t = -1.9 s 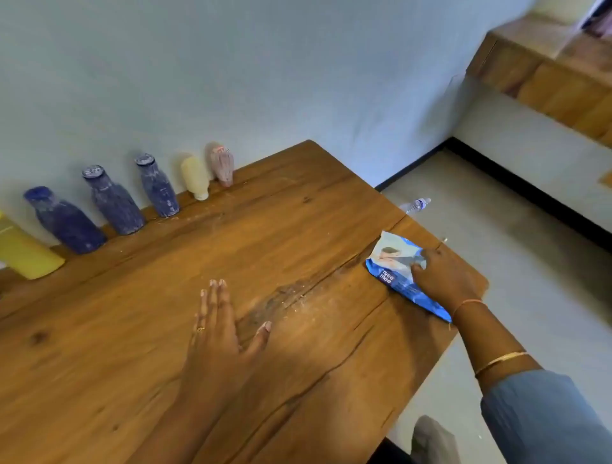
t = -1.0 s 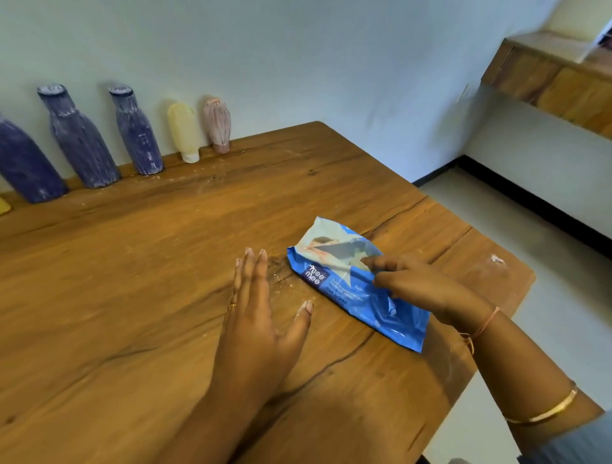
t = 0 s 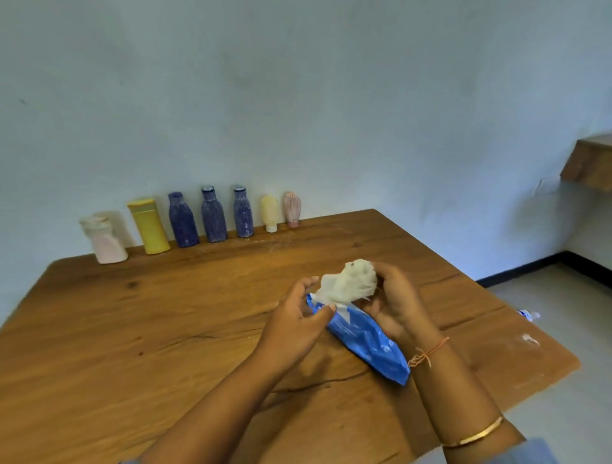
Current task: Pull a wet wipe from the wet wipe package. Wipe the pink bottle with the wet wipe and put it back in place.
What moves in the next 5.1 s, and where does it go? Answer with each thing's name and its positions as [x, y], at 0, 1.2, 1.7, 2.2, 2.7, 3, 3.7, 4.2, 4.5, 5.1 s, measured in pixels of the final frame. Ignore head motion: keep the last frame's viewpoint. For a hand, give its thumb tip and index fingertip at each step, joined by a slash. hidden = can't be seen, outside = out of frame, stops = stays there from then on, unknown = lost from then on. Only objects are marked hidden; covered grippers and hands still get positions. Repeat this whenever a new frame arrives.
white wet wipe: [350, 281] [186, 267] [191, 268] [203, 284] [162, 379] [174, 381] [173, 379] [180, 377] [224, 334] [224, 324]
pale pink bottle with yellow-rimmed cap: [104, 240] [104, 240] [107, 242] [135, 277] [216, 350] [215, 353] [212, 354] [216, 353] [201, 369] [198, 371]
left hand: [335, 302]/[324, 275] [80, 231]/[62, 213] [96, 228]/[103, 213] [117, 274]/[110, 264] [183, 399]/[177, 361] [191, 407]/[174, 359] [187, 405]/[174, 362] [189, 406]/[174, 362] [194, 407]/[172, 359] [197, 409]/[175, 363]
right hand: [360, 270]/[348, 267] [197, 262]/[179, 256] [200, 257]/[186, 257] [212, 284]/[194, 275] [173, 394]/[156, 383] [192, 399]/[181, 367] [187, 421]/[169, 374] [194, 396]/[186, 348] [236, 364]/[227, 325] [214, 381]/[198, 345]

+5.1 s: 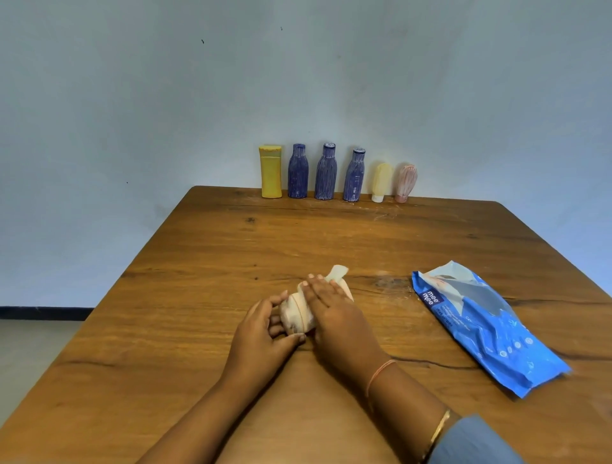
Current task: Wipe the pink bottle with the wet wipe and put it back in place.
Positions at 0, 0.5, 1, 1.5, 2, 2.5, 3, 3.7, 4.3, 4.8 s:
white wet wipe: [335, 275] [331, 279] [343, 285] [336, 293] [336, 278] [344, 284] [364, 283] [319, 304] [303, 305] [290, 305]
pale pink bottle with yellow-rimmed cap: [308, 308] [306, 308] [311, 311] [312, 310] [312, 309] [313, 313] [321, 305] [304, 310] [323, 298] [321, 298]
right hand: [318, 322]/[308, 287] [317, 316]/[304, 282] [339, 317]/[330, 280] [328, 314]/[322, 274] [310, 310]/[303, 269] [312, 310]/[307, 287] [376, 265]/[360, 253] [333, 302]/[322, 272] [305, 325]/[288, 286] [307, 326]/[292, 285]

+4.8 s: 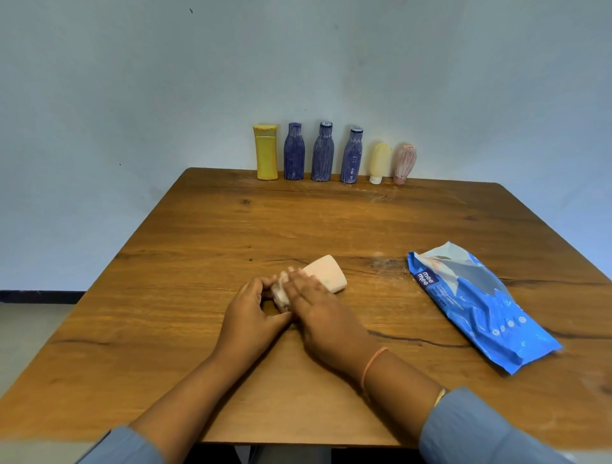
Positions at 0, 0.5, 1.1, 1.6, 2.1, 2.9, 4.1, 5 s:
pale pink bottle with yellow-rimmed cap: [315, 278] [312, 280] [307, 282] [306, 282] [310, 279] [312, 297] [298, 293] [314, 280]
left hand: [294, 313]/[282, 284] [296, 313]/[281, 279] [300, 315]/[280, 278] [302, 310]/[282, 281] [301, 304]/[282, 284] [293, 303]/[290, 309] [287, 318]/[275, 289] [284, 311]/[282, 302]
right hand: [301, 306]/[285, 266] [311, 310]/[298, 267] [336, 297]/[332, 254] [337, 287]/[329, 250] [316, 300]/[301, 264] [343, 290]/[323, 258] [318, 289]/[302, 252] [298, 318]/[279, 279]

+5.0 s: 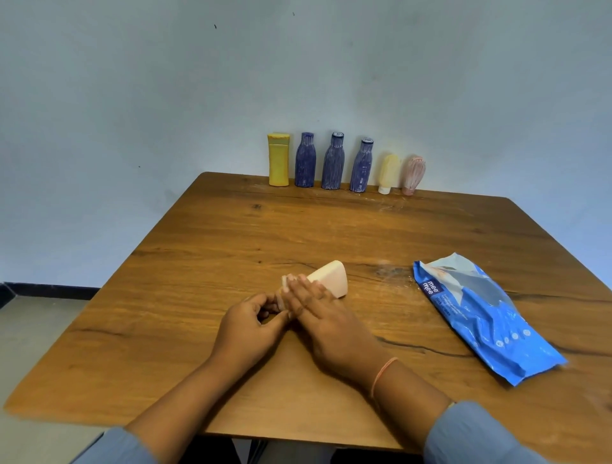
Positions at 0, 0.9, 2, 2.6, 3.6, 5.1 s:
white wet wipe: [286, 285] hidden [296, 305] [283, 293] [274, 308] [285, 294]
pale pink bottle with yellow-rimmed cap: [320, 283] [309, 298] [320, 296] [321, 294] [323, 295] [318, 291]
left hand: [291, 312]/[290, 303] [294, 314]/[277, 277] [284, 315]/[288, 283] [296, 320]/[291, 289] [293, 320]/[295, 289] [286, 320]/[285, 288]
right hand: [304, 319]/[287, 280] [335, 296]/[325, 258] [291, 332]/[274, 288] [296, 317]/[291, 270] [298, 321]/[273, 292] [279, 317]/[274, 280]

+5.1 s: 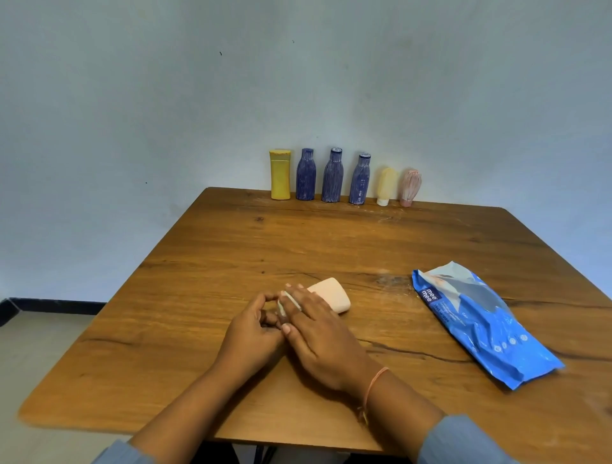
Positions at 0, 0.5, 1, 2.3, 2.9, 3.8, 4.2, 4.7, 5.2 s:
white wet wipe: [288, 301] [291, 299] [314, 285] [333, 287] [338, 280] [305, 299] [303, 302] [302, 297] [321, 289]
pale pink bottle with yellow-rimmed cap: [319, 298] [324, 297] [305, 308] [307, 303] [314, 306] [325, 307] [329, 307] [327, 305] [310, 312]
left hand: [289, 328]/[287, 296] [293, 331]/[291, 301] [301, 338]/[291, 301] [302, 328]/[285, 299] [305, 295]/[298, 312] [302, 337]/[297, 320] [294, 330]/[298, 313] [296, 325]/[300, 307] [302, 339]/[294, 287]
right hand: [283, 323]/[277, 288] [283, 318]/[283, 283] [307, 305]/[307, 272] [326, 307]/[324, 275] [329, 297]/[329, 271] [316, 334]/[304, 297] [292, 345]/[276, 306] [288, 337]/[276, 297] [323, 317]/[317, 283]

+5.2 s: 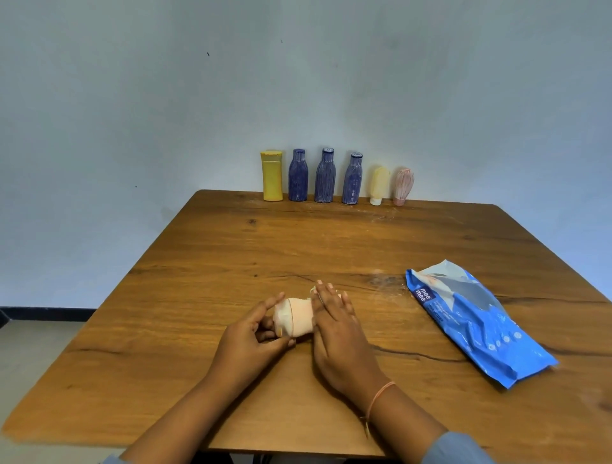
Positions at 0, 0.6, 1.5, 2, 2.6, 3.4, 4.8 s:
white wet wipe: [314, 292] [328, 296] [301, 294] [293, 297] [302, 300] [323, 297] [312, 280]
pale pink bottle with yellow-rimmed cap: [302, 316] [307, 315] [304, 307] [319, 314] [301, 309] [302, 301] [306, 301]
left hand: [295, 344]/[286, 291] [299, 342]/[290, 301] [298, 324]/[285, 333] [287, 309]/[295, 331] [277, 293]/[281, 319] [310, 301]/[305, 297] [318, 316]/[311, 299]
right hand: [316, 321]/[310, 285] [330, 315]/[324, 284] [311, 332]/[300, 288] [302, 340]/[284, 295] [303, 352]/[302, 309] [309, 317]/[319, 282] [325, 293]/[314, 266]

